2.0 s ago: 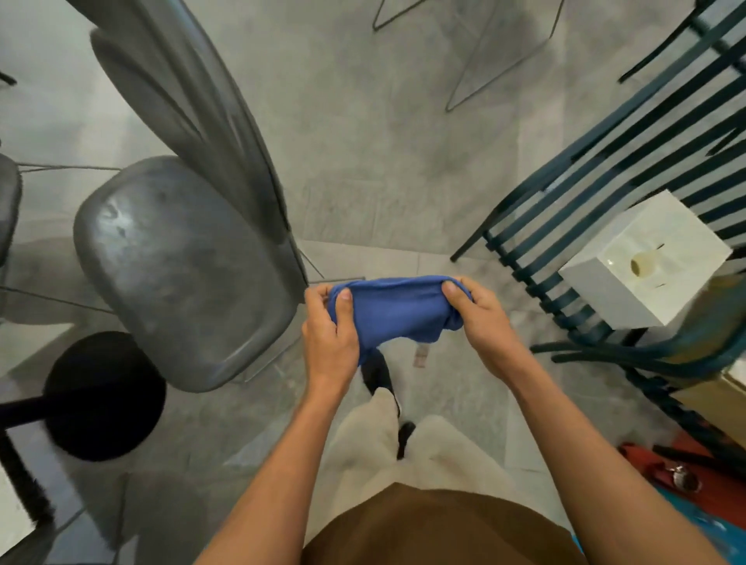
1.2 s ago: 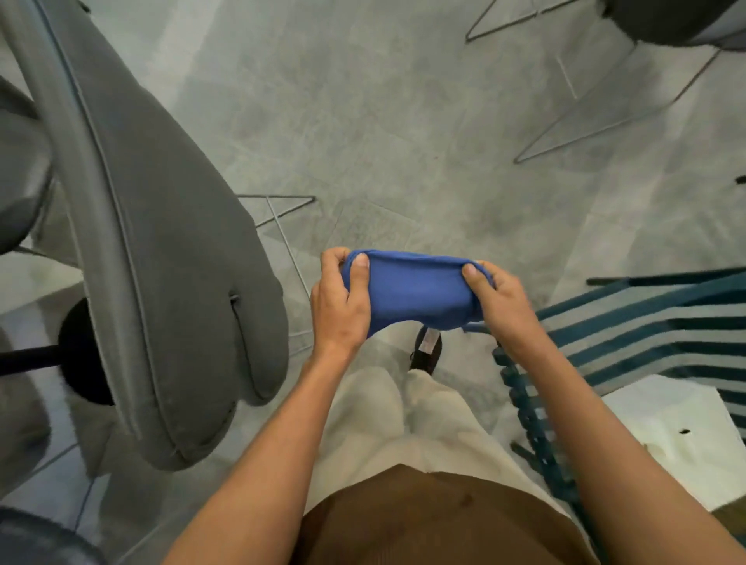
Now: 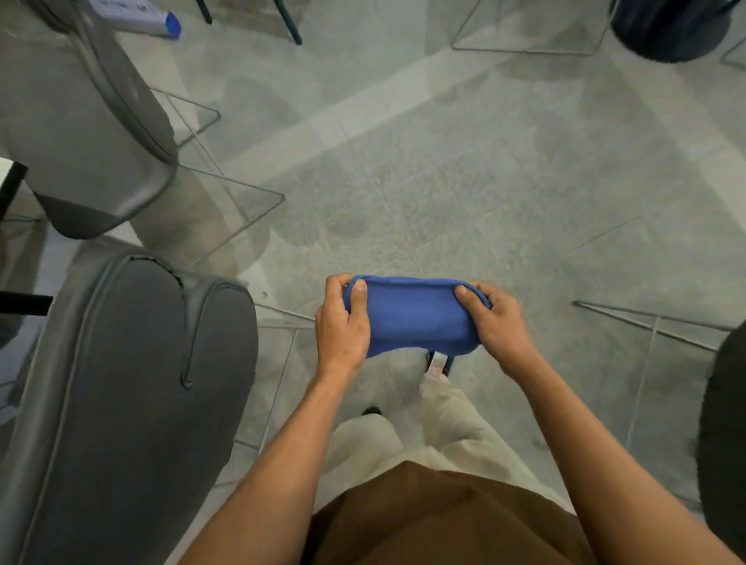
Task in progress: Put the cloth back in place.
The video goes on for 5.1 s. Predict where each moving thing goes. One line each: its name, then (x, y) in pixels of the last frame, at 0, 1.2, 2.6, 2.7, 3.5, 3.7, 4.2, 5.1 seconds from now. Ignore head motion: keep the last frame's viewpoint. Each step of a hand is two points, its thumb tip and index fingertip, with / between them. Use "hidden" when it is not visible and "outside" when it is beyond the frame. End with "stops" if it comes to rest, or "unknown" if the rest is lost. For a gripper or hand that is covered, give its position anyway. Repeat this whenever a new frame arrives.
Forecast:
blue cloth: (415, 315) (348, 17) outside outside outside outside outside outside
left hand: (359, 283)/(358, 287) (289, 5)/(293, 14) outside outside outside outside outside outside
right hand: (458, 289)/(458, 308) outside outside outside outside outside outside outside

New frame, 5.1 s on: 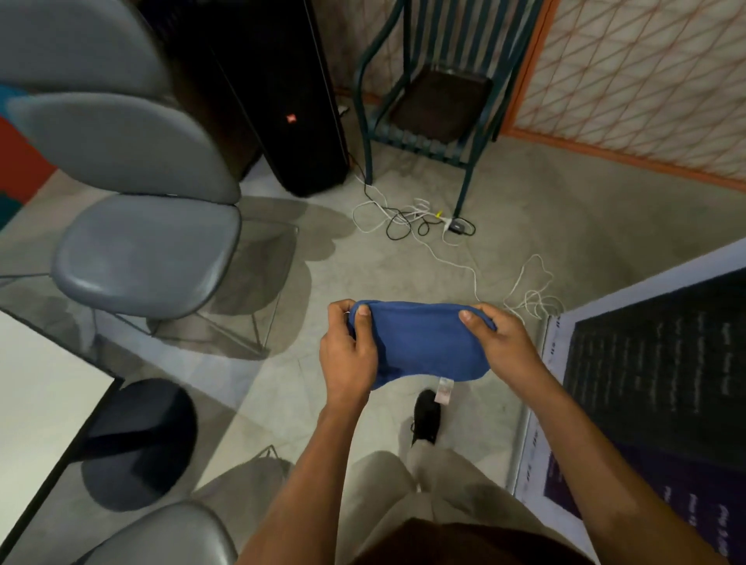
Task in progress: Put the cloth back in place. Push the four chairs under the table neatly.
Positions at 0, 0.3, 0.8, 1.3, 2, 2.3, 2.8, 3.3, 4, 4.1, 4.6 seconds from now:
blue cloth: (421, 340) (419, 255) (402, 130) (410, 63) (432, 59) (433, 90) (436, 112) (431, 92) (431, 92) (431, 92) hidden
left hand: (361, 308)/(362, 310) (364, 222)/(365, 225) (360, 100)/(361, 105) (378, 37)/(379, 42) (411, 36)/(408, 43) (418, 69)/(415, 75) (426, 90)/(422, 93) (413, 70)/(410, 63) outside outside outside
right hand: (464, 312)/(456, 317) (457, 232)/(451, 241) (433, 119)/(429, 128) (437, 56)/(433, 61) (454, 54)/(450, 61) (455, 85)/(453, 93) (456, 104)/(458, 110) (444, 89)/(450, 85) (367, 3)/outside outside outside

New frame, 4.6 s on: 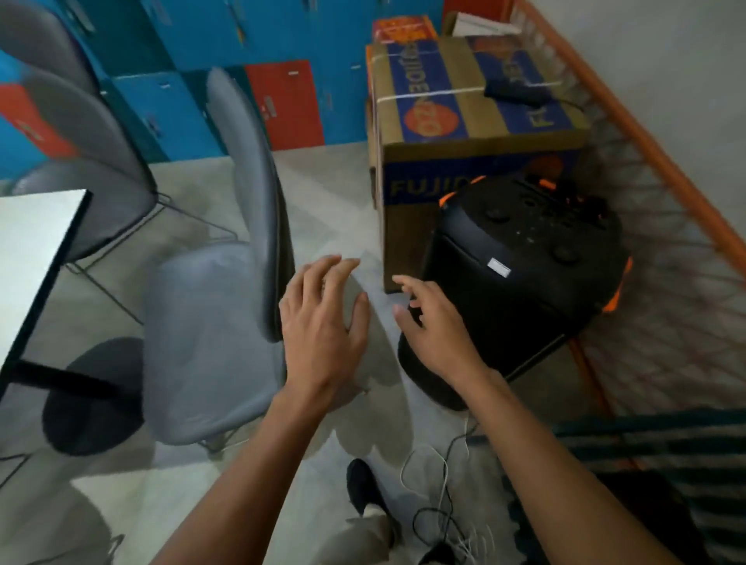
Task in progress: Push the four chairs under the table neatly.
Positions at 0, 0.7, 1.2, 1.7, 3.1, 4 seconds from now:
gray padded chair: (239, 297) (254, 292) (259, 285) (259, 288) (196, 336) (161, 338)
left hand: (361, 298)/(350, 262) (289, 221)/(250, 194) (284, 208)/(247, 207) (279, 208)/(236, 200) (151, 280)/(110, 293) (95, 272)/(46, 285)
right hand: (396, 304)/(395, 276) (264, 161)/(252, 148) (242, 145)/(240, 168) (234, 140)/(233, 170) (118, 213)/(137, 243) (62, 212)/(79, 237)

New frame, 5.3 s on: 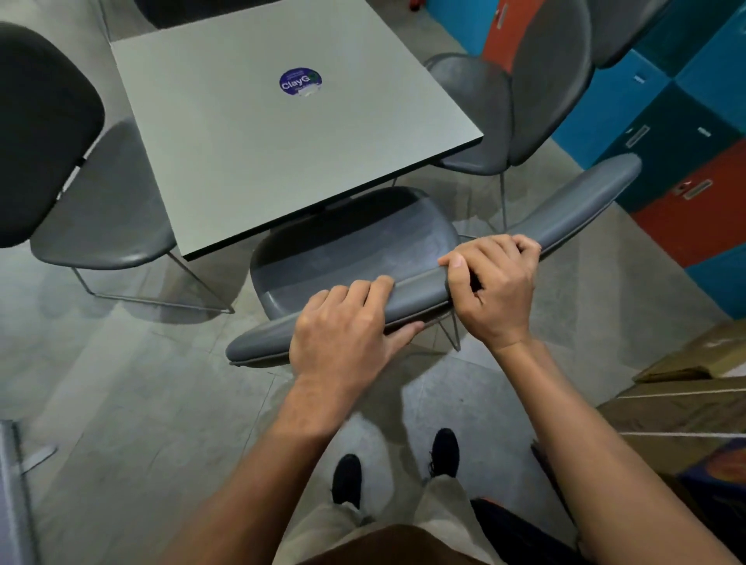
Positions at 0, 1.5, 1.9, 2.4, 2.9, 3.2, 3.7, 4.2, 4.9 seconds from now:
gray padded chair: (379, 280) (376, 285) (487, 147) stops
gray padded chair: (515, 102) (515, 102) (515, 102) (515, 102) (515, 102) (515, 102) (515, 102) (507, 83) (503, 87)
left hand: (417, 319)/(375, 288) (609, 238)/(580, 189) (726, 191)/(689, 146) outside outside outside outside outside outside
right hand: (462, 248)/(451, 261) (632, 198)/(617, 181) (718, 175)/(717, 152) outside outside outside outside outside outside

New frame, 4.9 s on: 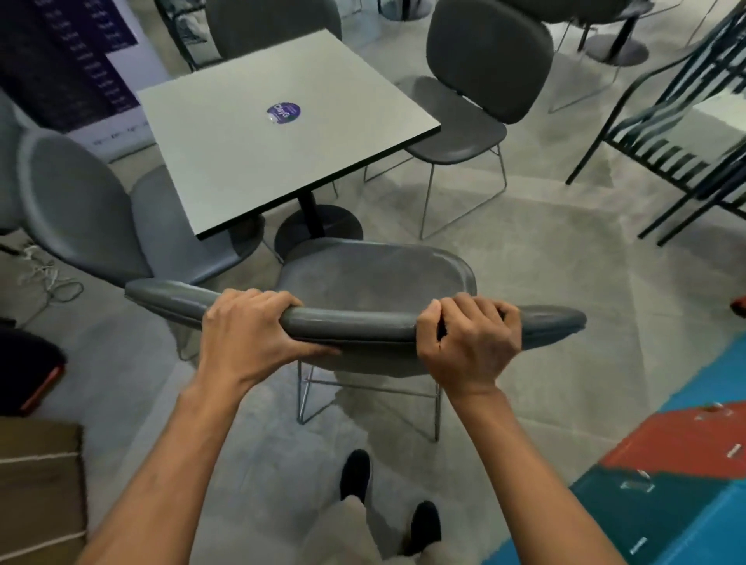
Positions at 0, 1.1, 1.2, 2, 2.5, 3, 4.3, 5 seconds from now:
gray padded chair: (371, 317) (402, 279) (403, 281) (401, 263) (396, 249) (391, 255) (379, 255) (379, 255)
left hand: (339, 342)/(298, 317) (500, 236)/(437, 254) (502, 232)/(440, 252) (489, 202)/(437, 214) (482, 183)/(433, 197) (491, 195)/(436, 211) (713, 53)/(685, 38) (643, 27)/(625, 18)
right hand: (448, 295)/(443, 321) (552, 161)/(540, 186) (553, 158)/(539, 185) (536, 133)/(529, 157) (519, 118)/(513, 139) (520, 132)/(516, 153) (716, 76)/(712, 59) (662, 33)/(658, 24)

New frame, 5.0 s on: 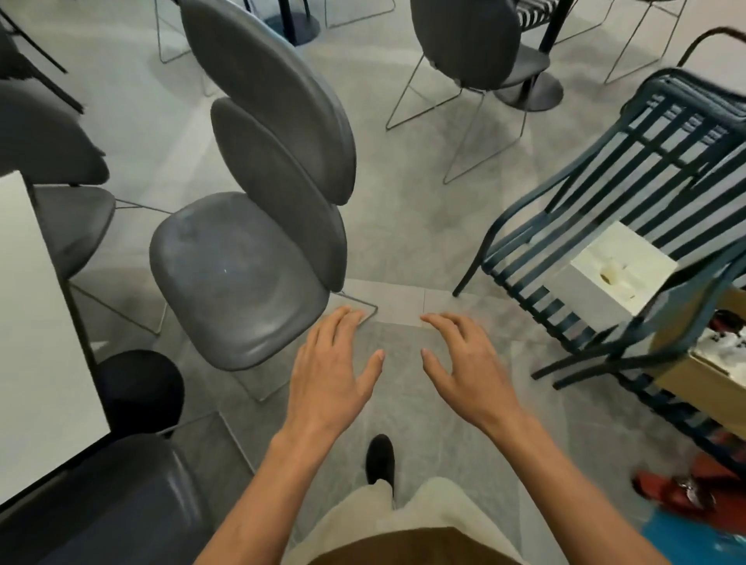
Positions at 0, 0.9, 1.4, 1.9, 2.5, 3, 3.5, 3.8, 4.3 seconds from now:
gray padded chair: (268, 233) (268, 233) (268, 233) (268, 233) (261, 230) (261, 231) (232, 240) (207, 251) (198, 250)
left hand: (380, 349)/(360, 310) (372, 103)/(345, 97) (327, 65)/(277, 49) (295, 41)/(249, 34) (292, 46)/(276, 88) (291, 60)/(288, 86) (258, 75)/(254, 101) (223, 83)/(217, 110) (210, 79)/(205, 105)
right hand: (424, 348)/(425, 315) (406, 138)/(398, 128) (341, 70)/(330, 66) (259, 30)/(242, 29) (240, 25)/(243, 42) (231, 20)/(241, 44) (201, 27)/(211, 56) (166, 35)/(177, 65) (148, 29)/(160, 62)

